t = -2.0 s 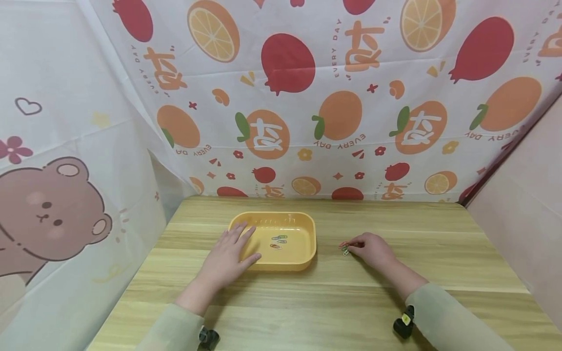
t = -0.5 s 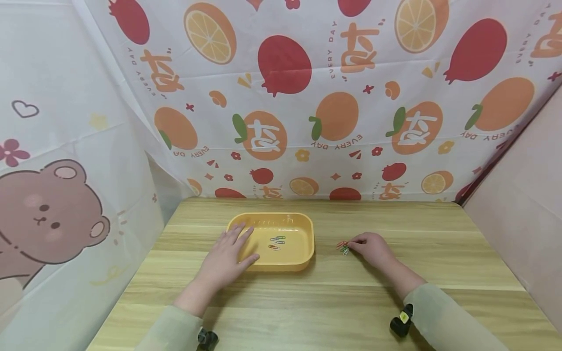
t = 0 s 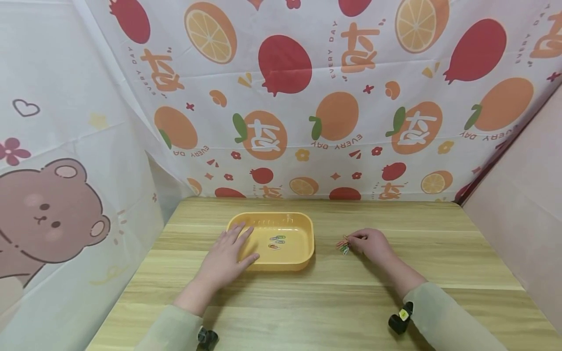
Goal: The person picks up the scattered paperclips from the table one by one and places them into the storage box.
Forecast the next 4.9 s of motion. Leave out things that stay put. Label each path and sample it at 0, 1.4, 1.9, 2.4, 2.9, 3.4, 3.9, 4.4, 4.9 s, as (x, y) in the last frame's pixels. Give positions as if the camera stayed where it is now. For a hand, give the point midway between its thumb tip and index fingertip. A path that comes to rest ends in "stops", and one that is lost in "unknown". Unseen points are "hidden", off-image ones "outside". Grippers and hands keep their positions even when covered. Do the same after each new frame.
red paperclip: (346, 238) (291, 223) (277, 229) (277, 247) (278, 251) stops
right hand: (334, 240) (278, 225) (264, 232) (266, 250) (269, 253) (266, 250) (266, 239) (289, 232) (322, 236)

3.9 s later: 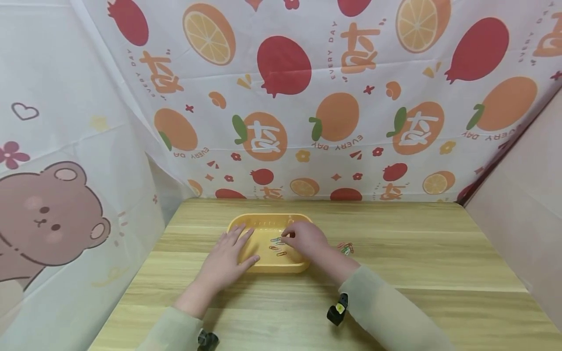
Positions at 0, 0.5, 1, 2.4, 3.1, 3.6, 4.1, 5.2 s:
right hand: (266, 241) (290, 234) (323, 238) (337, 247) stops

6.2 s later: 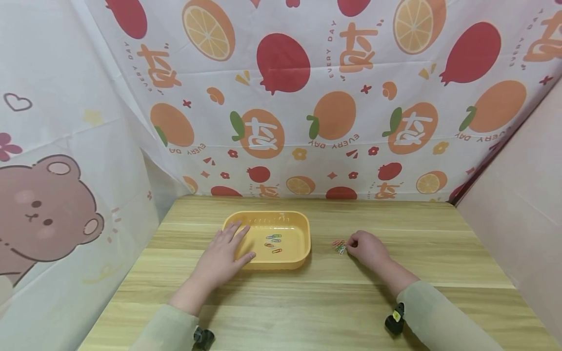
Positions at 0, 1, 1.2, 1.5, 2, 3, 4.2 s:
dark red paperclip: (346, 244) (347, 240) (347, 237) (342, 231) (330, 224) (270, 221) (277, 245)
right hand: (335, 250) (335, 243) (334, 239) (329, 231) (316, 225) (255, 222) (268, 246)

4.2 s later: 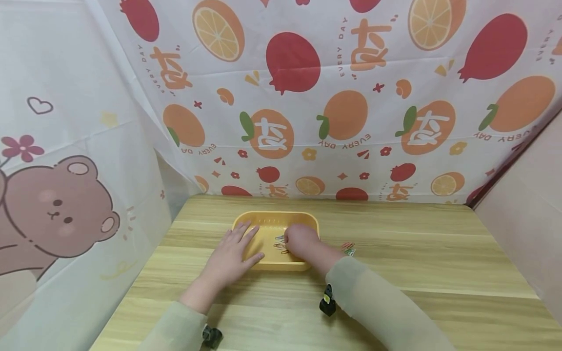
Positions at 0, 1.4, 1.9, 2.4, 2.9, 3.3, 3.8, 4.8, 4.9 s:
right hand: (277, 246) (272, 228) (302, 228) (342, 238) (346, 240) (338, 242) (332, 243) (330, 247) (329, 248)

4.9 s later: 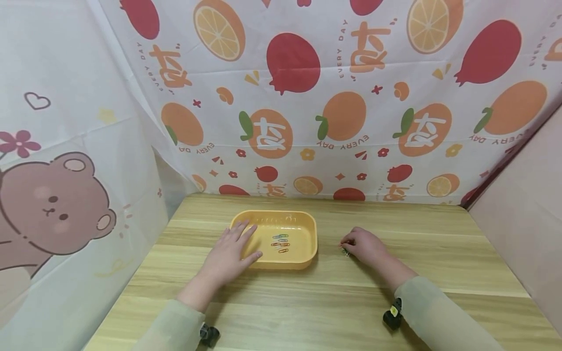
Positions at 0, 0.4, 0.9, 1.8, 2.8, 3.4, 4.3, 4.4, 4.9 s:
orange-red paperclip: (343, 243) (343, 243) (342, 242) (341, 238) (329, 226) (294, 222) (291, 244) stops
right hand: (327, 247) (326, 246) (326, 246) (327, 241) (315, 228) (278, 223) (280, 244) stops

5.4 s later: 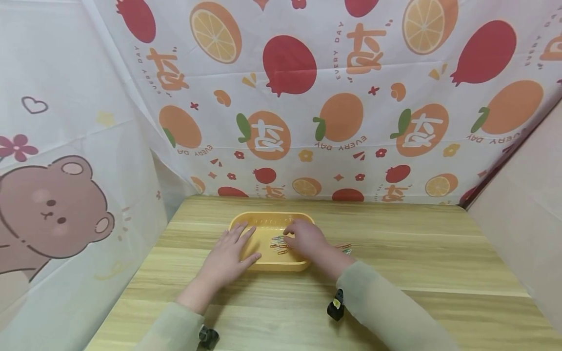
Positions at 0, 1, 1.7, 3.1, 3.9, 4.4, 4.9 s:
right hand: (269, 239) (311, 235) (341, 244) (322, 248) (323, 248) (324, 247) (326, 243)

